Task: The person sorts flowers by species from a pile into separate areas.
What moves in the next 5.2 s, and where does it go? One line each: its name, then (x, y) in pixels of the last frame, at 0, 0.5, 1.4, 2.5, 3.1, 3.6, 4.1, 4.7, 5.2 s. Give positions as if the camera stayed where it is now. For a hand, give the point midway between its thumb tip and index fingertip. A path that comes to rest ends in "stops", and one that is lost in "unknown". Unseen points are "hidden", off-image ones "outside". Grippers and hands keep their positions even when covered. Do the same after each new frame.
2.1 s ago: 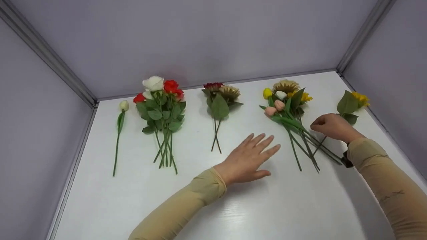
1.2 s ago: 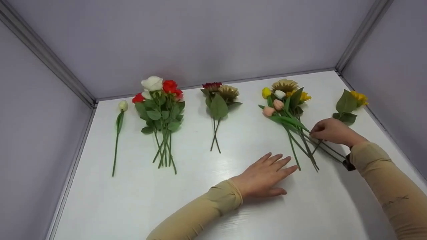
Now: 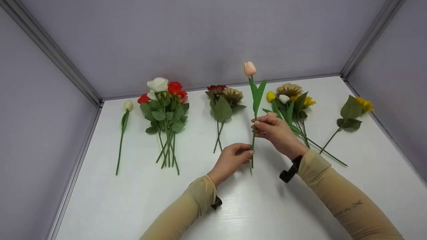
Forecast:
pink tulip: (256, 112) (249, 114) (185, 107) (118, 135) stops
left hand: (253, 148) (248, 150) (180, 138) (117, 154) (111, 143) (170, 122) (262, 158) (295, 182) (291, 181)
right hand: (255, 122) (248, 121) (208, 131) (171, 161) (182, 155) (240, 126) (306, 123) (306, 138) (305, 137)

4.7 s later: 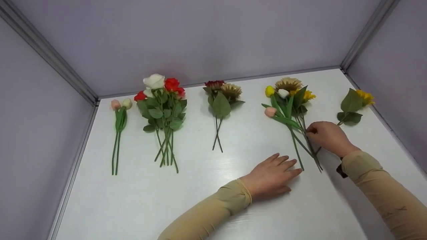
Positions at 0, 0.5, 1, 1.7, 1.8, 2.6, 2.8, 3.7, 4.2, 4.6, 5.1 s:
pink tulip: (302, 131) (301, 131) (290, 121) (251, 114) (250, 114) (216, 110) (174, 106) (106, 137) (111, 136) stops
left hand: (295, 178) (291, 176) (274, 159) (255, 148) (254, 148) (216, 140) (174, 135) (109, 154) (113, 153) (113, 137) (182, 124)
right hand: (306, 133) (305, 132) (289, 121) (251, 116) (250, 117) (230, 121) (212, 129) unknown

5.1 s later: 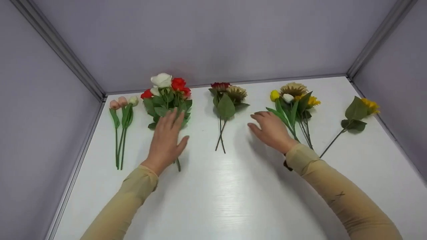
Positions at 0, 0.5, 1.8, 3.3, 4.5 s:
white tulip: (294, 130) (294, 130) (293, 130) (257, 120) (205, 119)
left hand: (187, 123) (258, 157) (289, 177) (257, 153) (204, 145)
right hand: (250, 120) (297, 124) (297, 131) (256, 121) (216, 130)

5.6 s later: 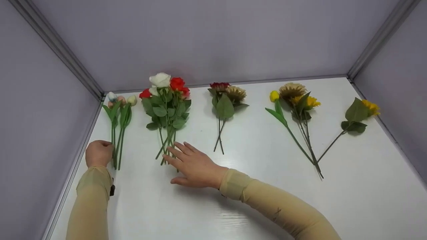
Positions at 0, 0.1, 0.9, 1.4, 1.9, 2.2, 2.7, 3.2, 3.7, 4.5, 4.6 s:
yellow tulip: (289, 130) (289, 130) (289, 130) (289, 130) (289, 130) (282, 134) (282, 133) (280, 130) (261, 115) (236, 121) (237, 123)
left hand: (114, 144) (114, 145) (133, 120) (216, 138) (279, 179) (291, 187) (285, 185) (278, 178) (255, 155) (239, 156) (239, 157)

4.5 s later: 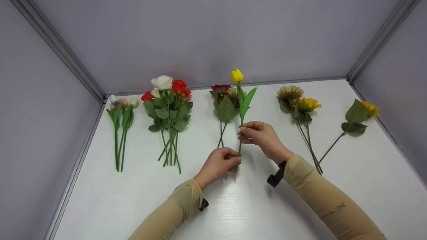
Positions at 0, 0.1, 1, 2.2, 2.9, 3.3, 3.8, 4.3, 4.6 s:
yellow tulip: (242, 121) (242, 123) (190, 117) (120, 132) (124, 132) stops
left hand: (241, 157) (241, 158) (188, 141) (120, 147) (123, 132) (177, 122) (259, 156) (291, 177) (297, 182)
right hand: (241, 128) (240, 128) (209, 135) (166, 173) (183, 159) (238, 123) (315, 113) (342, 132) (339, 137)

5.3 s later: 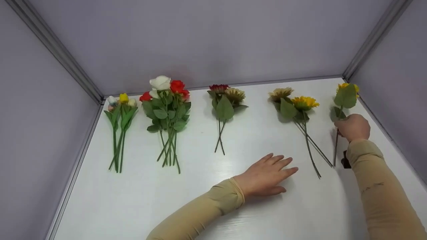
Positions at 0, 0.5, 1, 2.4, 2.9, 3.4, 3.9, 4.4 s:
yellow sunflower: (340, 117) (336, 108) (281, 104) (245, 119) (239, 118) (240, 113) (236, 115) (235, 115)
right hand: (337, 127) (331, 114) (278, 114) (241, 129) (237, 128) (244, 123) (250, 127) (253, 127)

